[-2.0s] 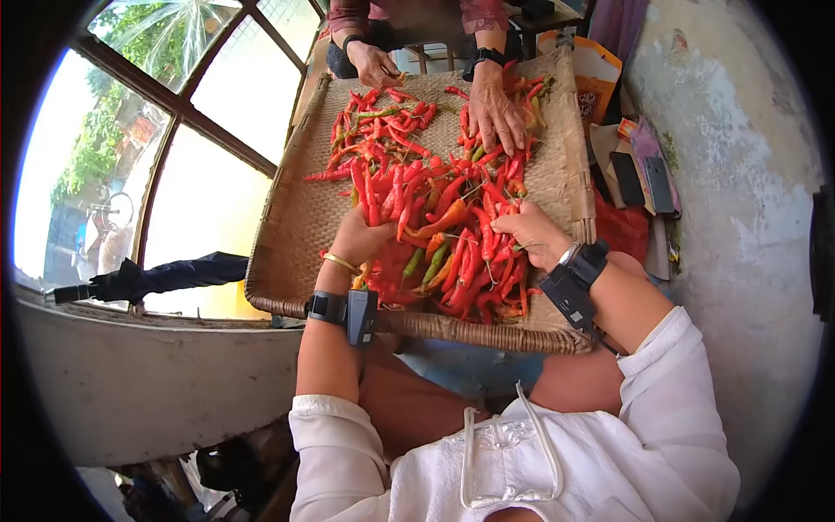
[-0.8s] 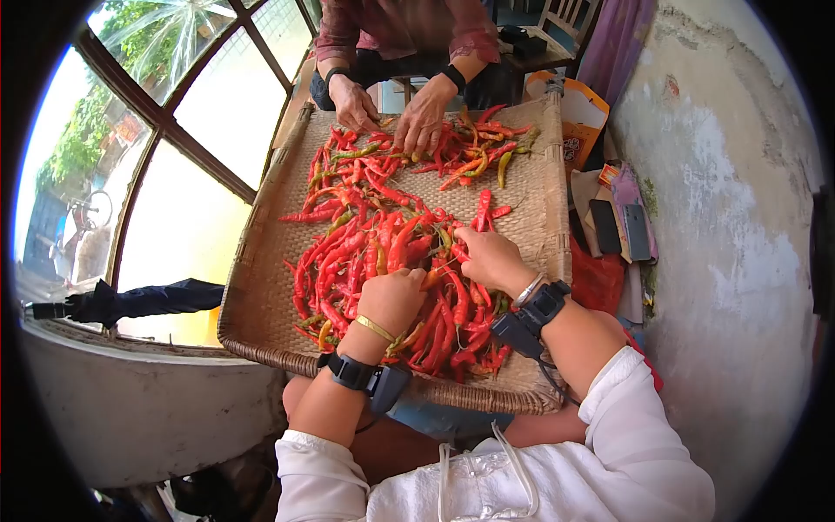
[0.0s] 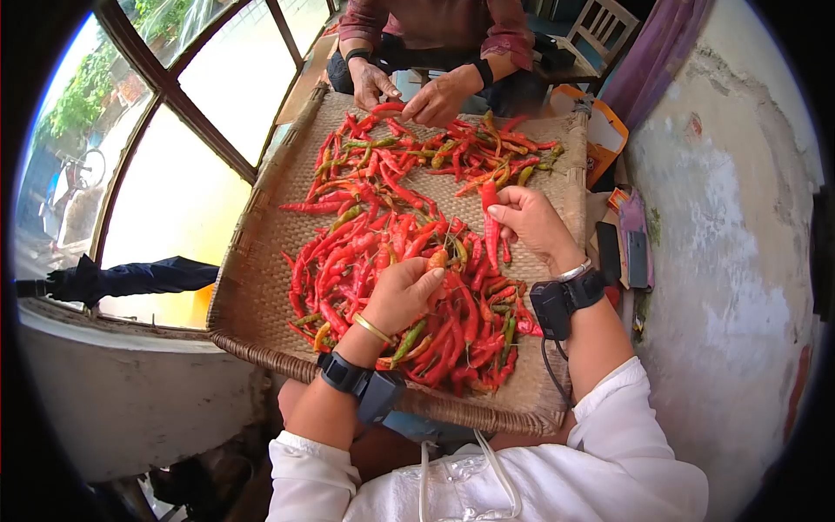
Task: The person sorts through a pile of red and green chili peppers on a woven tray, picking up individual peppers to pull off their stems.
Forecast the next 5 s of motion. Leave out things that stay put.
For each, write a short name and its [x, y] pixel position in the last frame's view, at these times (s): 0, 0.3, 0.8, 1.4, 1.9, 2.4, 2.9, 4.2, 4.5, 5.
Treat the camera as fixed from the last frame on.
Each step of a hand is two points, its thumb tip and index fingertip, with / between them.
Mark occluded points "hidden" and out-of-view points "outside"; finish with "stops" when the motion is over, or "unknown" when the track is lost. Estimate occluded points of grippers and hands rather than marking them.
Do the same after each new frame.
plump red chili pepper: [489, 204] hidden hidden hidden hidden hidden [498, 224] stops
orange chili pepper: [437, 261] [433, 258] [462, 216] hidden hidden hidden hidden hidden hidden hidden
small red chili pepper: hidden hidden hidden [431, 242] [448, 266] hidden hidden hidden hidden hidden
red chili pepper: hidden hidden hidden hidden hidden [447, 291] [460, 274] hidden hidden hidden
left hand: [440, 270]/[440, 282] [431, 264]/[438, 275] [415, 261]/[411, 247] [422, 260]/[413, 247] [450, 279]/[445, 265] [439, 305]/[437, 289] [453, 285]/[451, 275] [469, 324]/[475, 317] [473, 331]/[472, 320] [470, 330]/[466, 316]
right hand: [486, 214]/[485, 215] [457, 227]/[449, 219] [478, 203]/[470, 204] [444, 236]/[438, 231] [453, 250]/[448, 252] [489, 223]/[482, 209] [470, 274]/[464, 277] [509, 303]/[508, 299] [506, 311]/[505, 304] [498, 324]/[491, 308]

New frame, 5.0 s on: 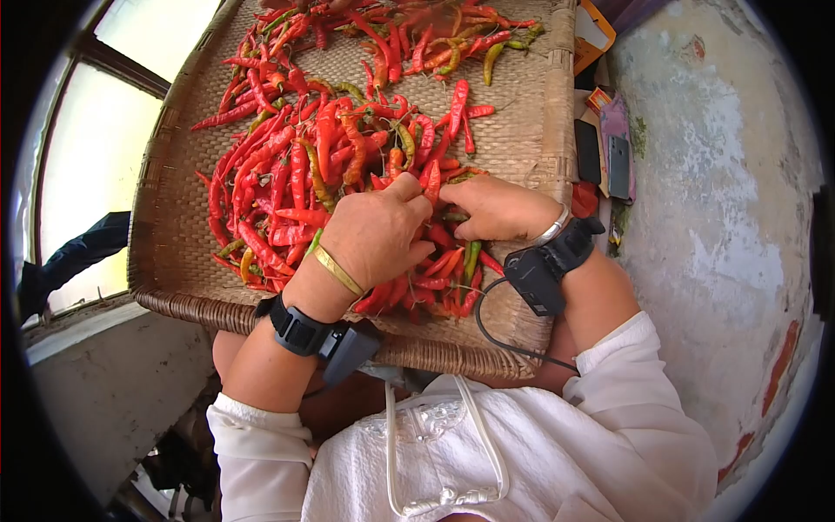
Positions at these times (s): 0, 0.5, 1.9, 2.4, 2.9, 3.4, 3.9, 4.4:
small green chili pepper: [455, 217] [445, 186] [427, 111] stops
left hand: [424, 244]/[417, 225] [428, 223]/[424, 195] [396, 161]/[393, 146] [403, 181]/[398, 170] [402, 206]/[399, 191] [424, 183]/[427, 158] [395, 190]/[398, 176] [394, 178]/[386, 159]
right hand: [461, 234]/[451, 212] [458, 187]/[439, 183] [455, 114]/[451, 115] [427, 147]/[402, 106] [428, 129]/[418, 120] [449, 124]/[447, 116] [433, 142]/[436, 152] [452, 117]/[449, 130]

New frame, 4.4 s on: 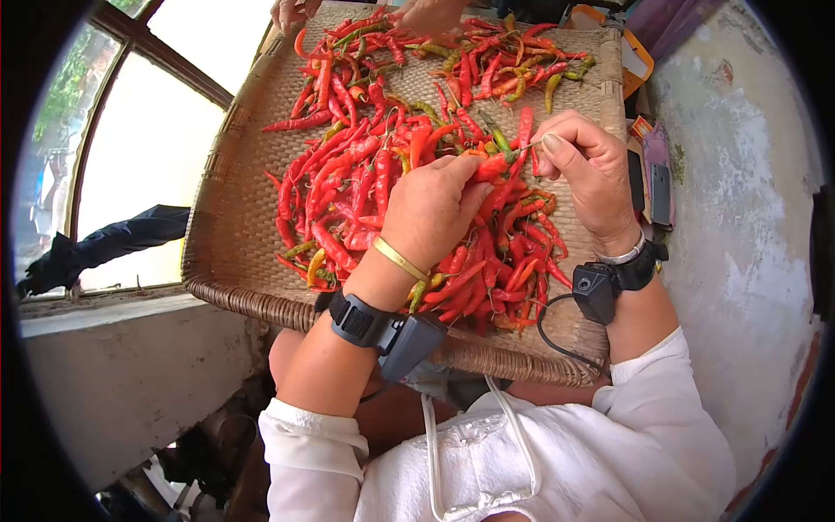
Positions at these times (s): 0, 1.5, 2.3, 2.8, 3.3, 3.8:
long red chili pepper: hidden hidden [556, 218] [460, 81] hidden hidden
curved orange-red chili pepper: hidden hidden hidden hidden [473, 154] [490, 161]
left hand: [485, 189]/[478, 172] [510, 202]/[496, 207] [539, 245]/[538, 239] [428, 91]/[441, 80] [465, 166]/[460, 150] [481, 180]/[479, 177]
right hand: [547, 138]/[543, 149] [555, 127]/[531, 136] [617, 137]/[602, 138] [602, 112]/[565, 100] [518, 152]/[500, 155] [502, 167]/[494, 143]

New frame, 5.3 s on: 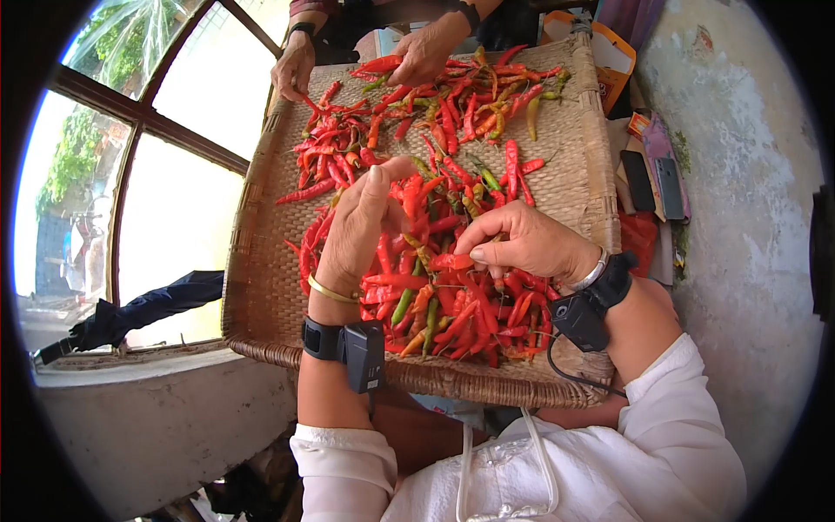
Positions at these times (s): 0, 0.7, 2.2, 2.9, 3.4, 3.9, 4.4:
large red chili pepper: hidden hidden [469, 222] [482, 206] [415, 167] hidden hidden
wrinkled red chili pepper: hidden hidden hidden hidden [468, 221] [469, 216] [494, 232]
left hand: [375, 164]/[405, 168] [399, 183]/[386, 167] [409, 182]/[409, 171] [474, 249]/[475, 213] [391, 170]/[405, 175] [478, 246]/[467, 211] [481, 251]/[481, 219]
right hand: [473, 266]/[460, 267] [472, 231]/[465, 226] [475, 237]/[483, 219] [499, 220]/[499, 230] [501, 204]/[499, 217] [486, 218]/[482, 224] [497, 193]/[485, 189]

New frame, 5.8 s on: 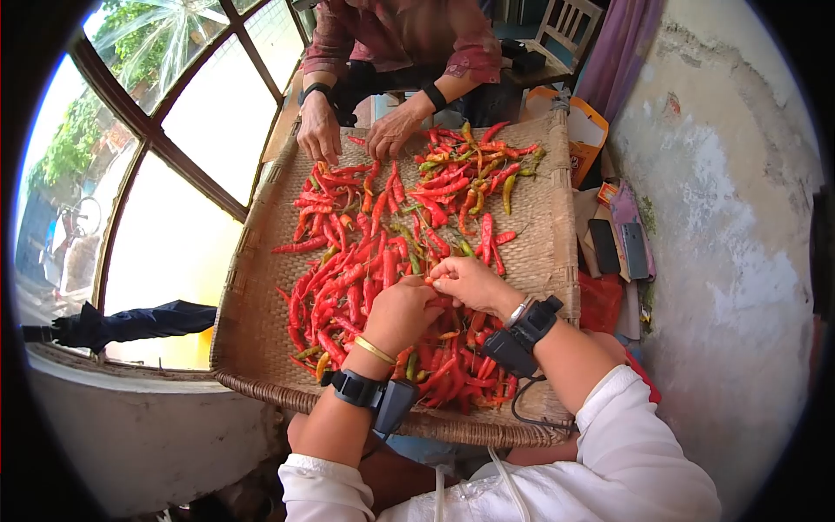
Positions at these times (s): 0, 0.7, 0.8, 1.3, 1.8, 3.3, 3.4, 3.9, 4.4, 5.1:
red chili pepper: [429, 282] [440, 205] hidden hidden hidden hidden hidden hidden hidden hidden
slim red chili pepper: hidden [457, 316] [457, 305] [445, 287] hidden hidden hidden hidden hidden hidden
red chili pepper: hidden hidden hidden hidden hidden hidden [419, 289] [417, 292] [427, 285] [392, 262]
left hand: [434, 310]/[430, 302] [456, 327]/[450, 318] [456, 311]/[453, 298] [435, 297]/[426, 294] [438, 326]/[430, 312] [366, 265]/[357, 258] [358, 278]/[349, 274] [384, 275]/[380, 264] [424, 286]/[413, 268] [389, 280]/[380, 276]
right hand: [431, 283]/[432, 279] [467, 216]/[469, 192] [454, 238]/[453, 214] [461, 292]/[453, 287] [460, 237]/[453, 208] [443, 242]/[432, 234] [439, 252]/[431, 241] [430, 298]/[429, 285] [437, 267]/[436, 267] [435, 272]/[429, 262]

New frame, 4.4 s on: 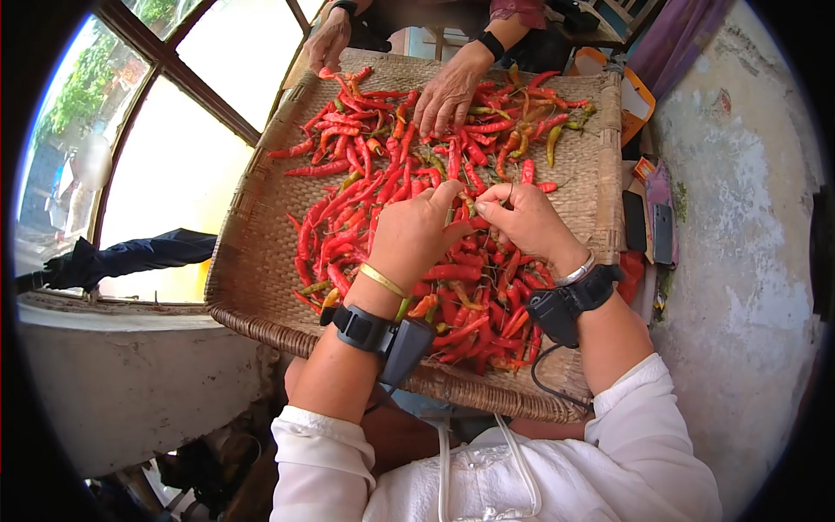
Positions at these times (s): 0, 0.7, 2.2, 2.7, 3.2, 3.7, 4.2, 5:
red chili pepper: [467, 223] [425, 194] hidden hidden hidden hidden hidden hidden
red chili pepper: hidden hidden [452, 240] [461, 219] [382, 151] hidden hidden hidden
long tapered red chili pepper: hidden hidden hidden hidden hidden [439, 221] [381, 166] [399, 151]
left hand: [461, 225]/[451, 203] [418, 214]/[408, 210] [415, 180]/[411, 179] [458, 233]/[452, 223] [387, 163]/[369, 154] [428, 240]/[410, 234] [391, 182]/[384, 194] [416, 218]/[416, 210]
right hand: [479, 205]/[476, 206] [475, 210]/[467, 200] [469, 244]/[472, 234] [481, 194]/[473, 199] [475, 203]/[473, 209] [465, 261]/[454, 231] [476, 287]/[448, 268] [473, 286]/[446, 272]

